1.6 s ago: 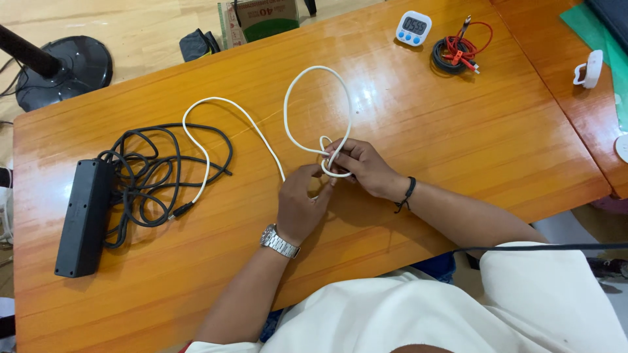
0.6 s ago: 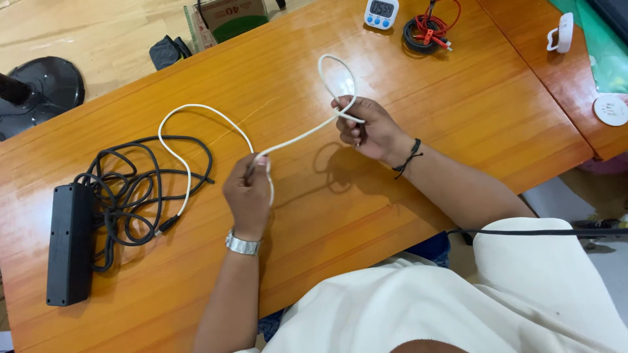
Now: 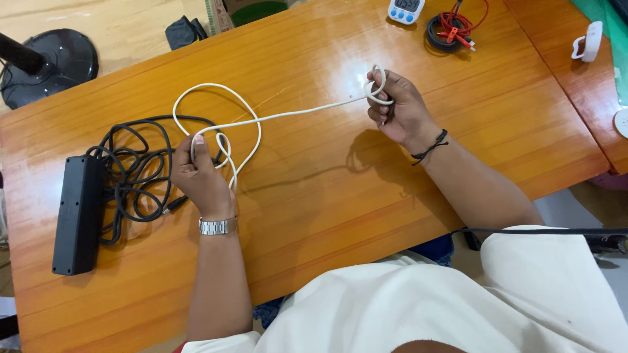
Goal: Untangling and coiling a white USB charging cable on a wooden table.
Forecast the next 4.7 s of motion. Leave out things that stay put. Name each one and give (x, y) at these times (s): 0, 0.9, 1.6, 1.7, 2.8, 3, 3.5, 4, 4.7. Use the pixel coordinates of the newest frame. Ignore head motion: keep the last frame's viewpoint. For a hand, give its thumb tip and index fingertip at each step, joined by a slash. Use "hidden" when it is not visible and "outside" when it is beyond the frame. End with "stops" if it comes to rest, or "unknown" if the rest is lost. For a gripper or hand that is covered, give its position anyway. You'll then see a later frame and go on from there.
white USB cable: (257, 121) (244, 116) (243, 123) (244, 119) (241, 141) stops
left hand: (198, 137)/(204, 136) (150, 149)/(156, 146) (144, 151)/(137, 145) (194, 149)/(165, 135) (324, 166)/(323, 160) (326, 167)/(322, 164) (314, 155)/(306, 155) (307, 153)/(309, 148) (321, 164)/(318, 161)
right hand: (379, 74)/(373, 80) (392, 64)/(387, 70) (369, 92)/(369, 90) (363, 103)/(362, 100) (326, 163)/(327, 154) (328, 163)/(329, 153) (331, 149)/(330, 139) (333, 144)/(334, 136) (324, 166)/(321, 158)

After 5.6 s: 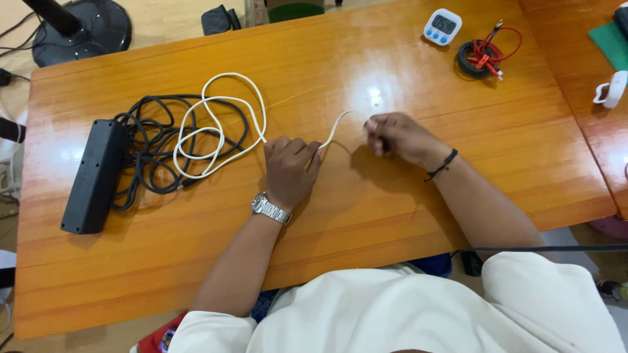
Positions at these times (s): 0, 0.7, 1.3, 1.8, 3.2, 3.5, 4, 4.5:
left hand: (321, 150)/(320, 148) (340, 172)/(346, 159) (342, 171)/(343, 165) (334, 161)/(329, 156) (339, 173)/(336, 170) (338, 173)/(336, 170) (339, 172)/(336, 171) (339, 171)/(337, 164)
right hand: (370, 126)/(370, 135) (394, 99)/(384, 109) (395, 100)/(383, 106) (346, 158)/(341, 171) (346, 172)/(357, 187) stops

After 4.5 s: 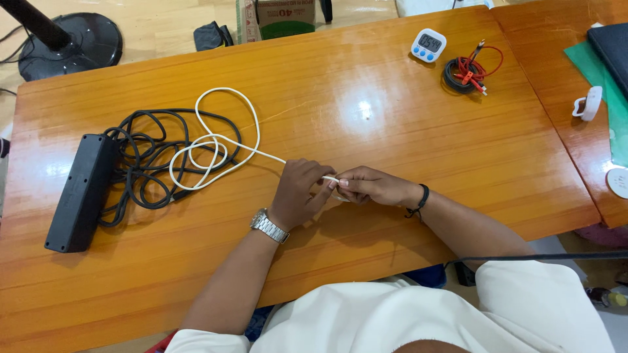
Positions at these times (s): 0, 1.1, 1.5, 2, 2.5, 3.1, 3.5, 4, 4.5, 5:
white USB cable: (256, 150) (259, 153) (261, 155) (272, 173) (287, 176) (290, 175) (292, 176) stops
left hand: (335, 183)/(333, 175) (327, 171)/(327, 157) (312, 164)/(313, 155) (342, 181)/(341, 175) (348, 194)/(347, 194) (358, 202)/(358, 196) (359, 204)/(360, 197) (355, 206)/(353, 202) (355, 208)/(357, 203) (355, 203)/(355, 198)
right hand: (342, 182)/(352, 198) (392, 125)/(396, 147) (448, 88)/(441, 107) (425, 99)/(417, 117) (360, 149)/(357, 164) (350, 158)/(343, 168) (348, 159)/(332, 163) (367, 139)/(358, 151) (376, 126)/(365, 134) (360, 145)/(349, 151)

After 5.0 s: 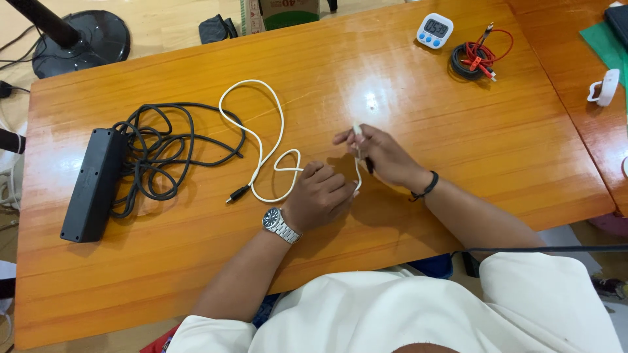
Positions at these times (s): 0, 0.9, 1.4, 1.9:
white USB cable: (294, 169) (270, 161) (314, 147) (331, 152)
left hand: (353, 194)/(353, 189) (340, 177)/(326, 168) (309, 151)/(302, 155) (328, 162)/(327, 159)
right hand: (358, 135)/(347, 142) (342, 166)/(341, 187) (414, 107)/(417, 131) (450, 76)/(444, 98)

